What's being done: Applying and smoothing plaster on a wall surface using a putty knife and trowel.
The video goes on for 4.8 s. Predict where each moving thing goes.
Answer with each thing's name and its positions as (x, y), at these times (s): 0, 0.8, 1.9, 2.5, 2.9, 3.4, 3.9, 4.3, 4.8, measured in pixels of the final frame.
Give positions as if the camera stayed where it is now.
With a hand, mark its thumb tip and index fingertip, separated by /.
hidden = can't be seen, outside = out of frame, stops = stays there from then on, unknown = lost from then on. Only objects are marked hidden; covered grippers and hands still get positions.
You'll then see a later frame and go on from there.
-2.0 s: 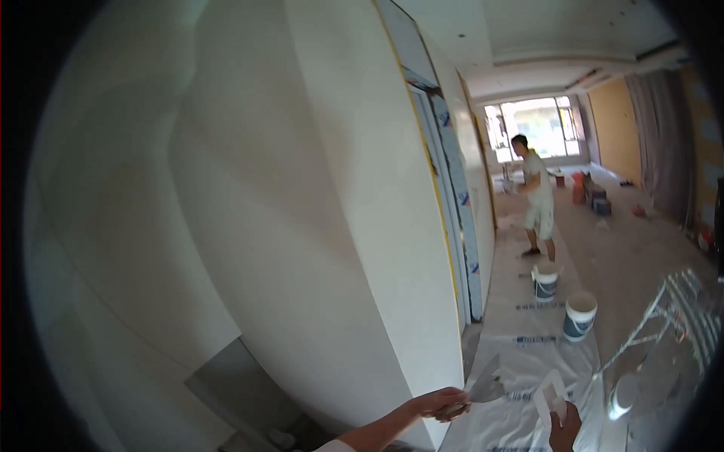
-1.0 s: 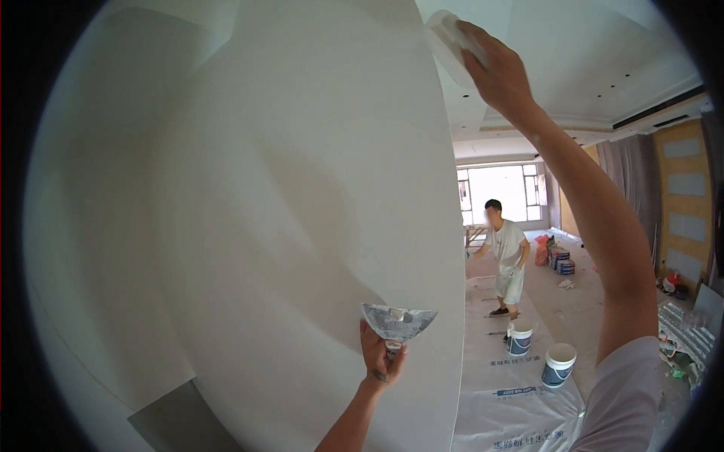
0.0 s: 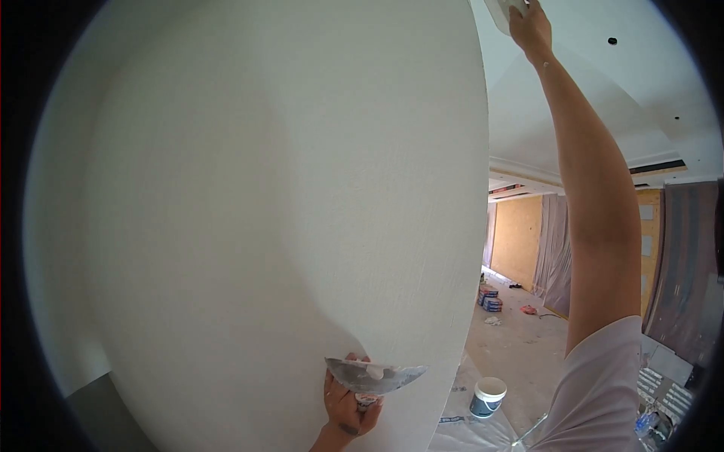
metal putty knife: (372, 380) (371, 393) (468, 338) (457, 367) (346, 291) (387, 305) (432, 321) (450, 325) (423, 337)
white plastic trowel: (506, 11) (473, 1) (545, 242) (497, 349) (479, 283) (532, 282) (535, 280) (541, 285) (541, 191)
left hand: (378, 395)/(374, 374) (384, 400)/(370, 372) (457, 378)/(454, 386) (449, 390)/(458, 399) (354, 326)/(366, 334) (388, 341)/(387, 347) (431, 362)/(421, 369) (449, 366)/(435, 375) (425, 379)/(423, 386)
right hand: (517, 6)/outside outside (567, 265)/(552, 245) (512, 354)/(495, 332) (483, 300)/(480, 296) (555, 292)/(537, 272) (535, 323)/(542, 295) (541, 329)/(547, 299) (562, 185)/(535, 182)

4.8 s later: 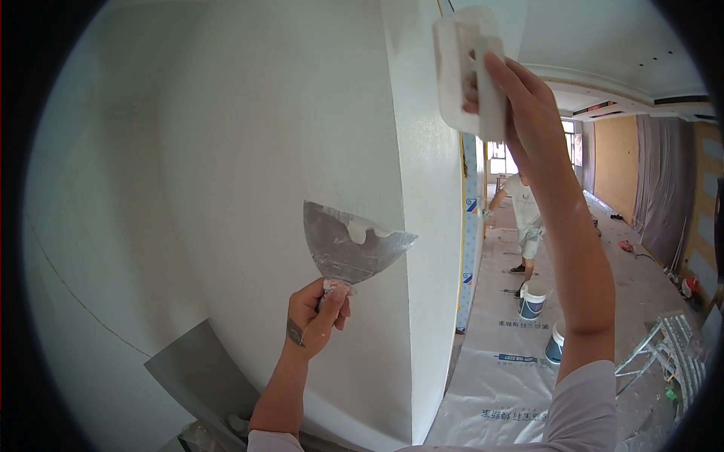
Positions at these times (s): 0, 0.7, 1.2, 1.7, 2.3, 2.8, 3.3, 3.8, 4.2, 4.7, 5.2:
metal putty knife: (350, 249) (338, 263) (391, 289) (333, 279) (339, 310) (355, 308) (327, 303) (325, 317) (362, 316) (303, 242) (287, 249)
white plastic trowel: (471, 75) (440, 52) (464, 141) (469, 144) (400, 23) (431, 126) (417, 35) (378, 25) (362, 273) (398, 80) (394, 102)
left hand: (340, 289)/(350, 297) (330, 299)/(340, 306) (362, 315)/(379, 330) (313, 311)/(345, 326) (322, 340)/(342, 347) (334, 333)/(352, 344) (312, 329)/(335, 341) (314, 339)/(334, 350) (341, 342)/(361, 353) (302, 269)/(326, 277) (293, 274)/(316, 278)
right hand: (490, 58)/(473, 65) (443, 18)/(436, 37) (513, 114)/(465, 117) (501, 154)/(481, 152) (391, 32)/(419, 23) (472, 78)/(427, 105) (431, 36)/(450, 20) (392, 28)/(385, 8) (363, 296)/(362, 270) (400, 76)/(415, 74) (393, 100)/(409, 90)

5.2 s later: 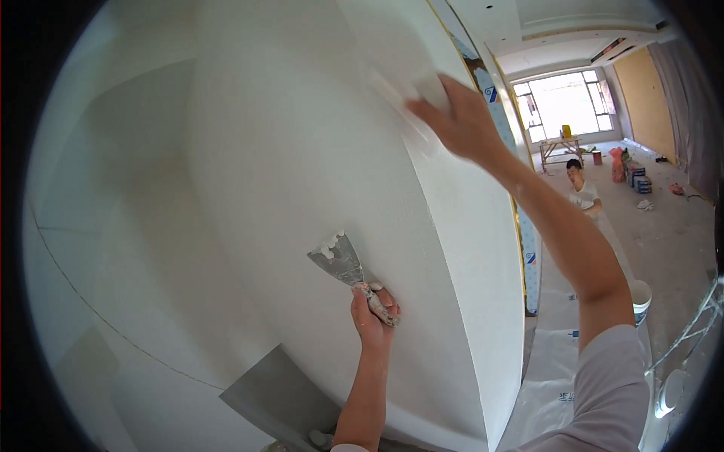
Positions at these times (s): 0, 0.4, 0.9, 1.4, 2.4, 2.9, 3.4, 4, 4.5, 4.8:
metal putty knife: (344, 266) (336, 270) (332, 269) (322, 270) (315, 266) (419, 380) outside hidden hidden hidden
white plastic trowel: (409, 102) (423, 190) (466, 218) (426, 304) (487, 415) hidden hidden hidden hidden hidden
left hand: (353, 289)/(377, 289) (341, 294)/(369, 294) (334, 292)/(363, 292) (320, 293)/(344, 288) (312, 276)/(335, 276) (423, 392)/(436, 402) outside unknown
right hand: (407, 101)/(422, 86) (429, 190)/(444, 163) (466, 239)/(482, 224) (453, 325)/(464, 309) (489, 414)/(495, 416) unknown

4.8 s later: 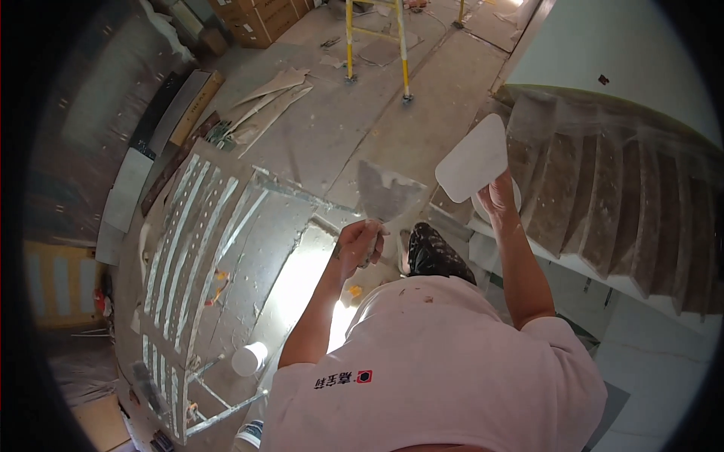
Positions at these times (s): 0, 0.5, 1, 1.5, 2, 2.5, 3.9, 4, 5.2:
metal putty knife: (385, 197) (427, 79) (417, 13) (452, 6) (495, 3) outside outside outside outside
white plastic trowel: (473, 159) (454, 61) (456, 26) (486, 19) outside outside outside outside outside
left hand: (375, 224)/(385, 237) (413, 88)/(415, 99) (399, 14)/(393, 18) (437, 3)/(432, 6) outside/(479, 1) outside outside outside outside
right hand: (485, 159)/(481, 148) (453, 54)/(453, 48) (458, 19)/(451, 23) (489, 15)/(486, 18) outside outside outside outside outside

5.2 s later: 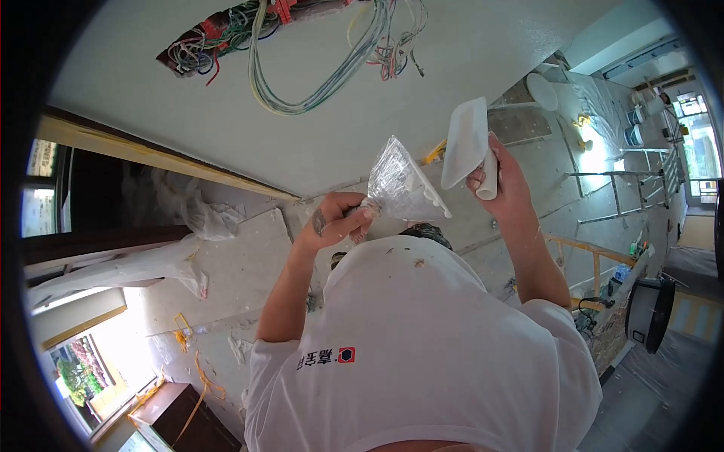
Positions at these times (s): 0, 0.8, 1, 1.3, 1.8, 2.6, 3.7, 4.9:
metal putty knife: (399, 188) (378, 192) (364, 197) (338, 195) (328, 197) (407, 140) (366, 129) (297, 137)
white plastic trowel: (469, 145) (467, 102) (461, 47) (402, 57) (418, 43) (399, 45) (405, 49) (335, 77)
tangled bundle of colored wires: (395, 53) (395, 53) (395, 53) (395, 53) (395, 53) (395, 53) (365, 48) (369, 39)
left hand: (371, 210)/(370, 222) (368, 220)/(364, 225) (357, 226)/(351, 228) (337, 223)/(332, 227) (332, 224)/(327, 228) (364, 135)/(363, 123) (358, 110)/(363, 78) (361, 91)/(360, 79)
right hand: (493, 133)/(477, 142) (474, 113)/(471, 107) (467, 71)/(468, 61) (412, 72)/(419, 55) (416, 70)/(421, 46) (403, 64)/(405, 47) (402, 77)/(404, 51) (327, 96)/(338, 68)

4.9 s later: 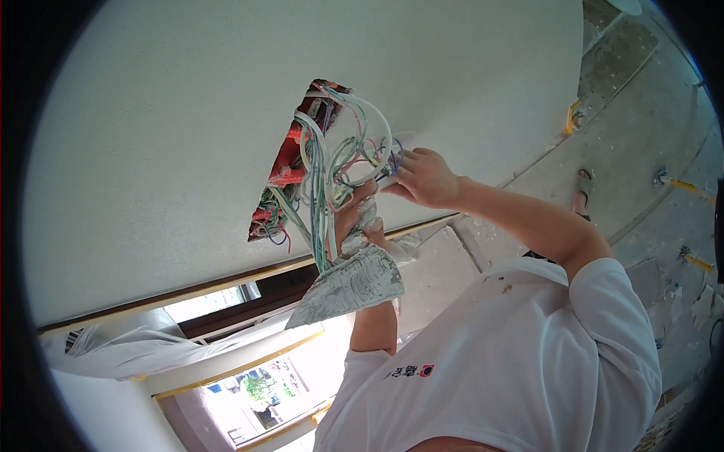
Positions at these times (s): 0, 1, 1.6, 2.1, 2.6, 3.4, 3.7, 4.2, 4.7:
metal putty knife: (353, 282) (352, 264) (367, 268) (444, 248) (427, 253) (420, 259) stops
white plastic trowel: (387, 169) (473, 35) (470, 33) (474, 186) (456, 244) (450, 251) stops
tangled bundle of colored wires: (362, 160) (373, 160) (383, 155) (383, 155) (383, 155) (391, 155) (387, 162) (393, 160) (373, 165)
left hand: (394, 203)/(389, 189) (374, 215)/(370, 198) (399, 218)/(392, 205) (460, 238)/(455, 225) (452, 255)/(455, 259) (445, 261)/(450, 268) stops
right hand: (392, 189)/(383, 161) (467, 60)/(483, 40) (476, 53)/(488, 45) (490, 214)/(489, 189) (454, 178)/(456, 157) (419, 122)/(415, 127) (428, 128)/(423, 126) (437, 115)/(433, 129) (420, 127)/(415, 123)

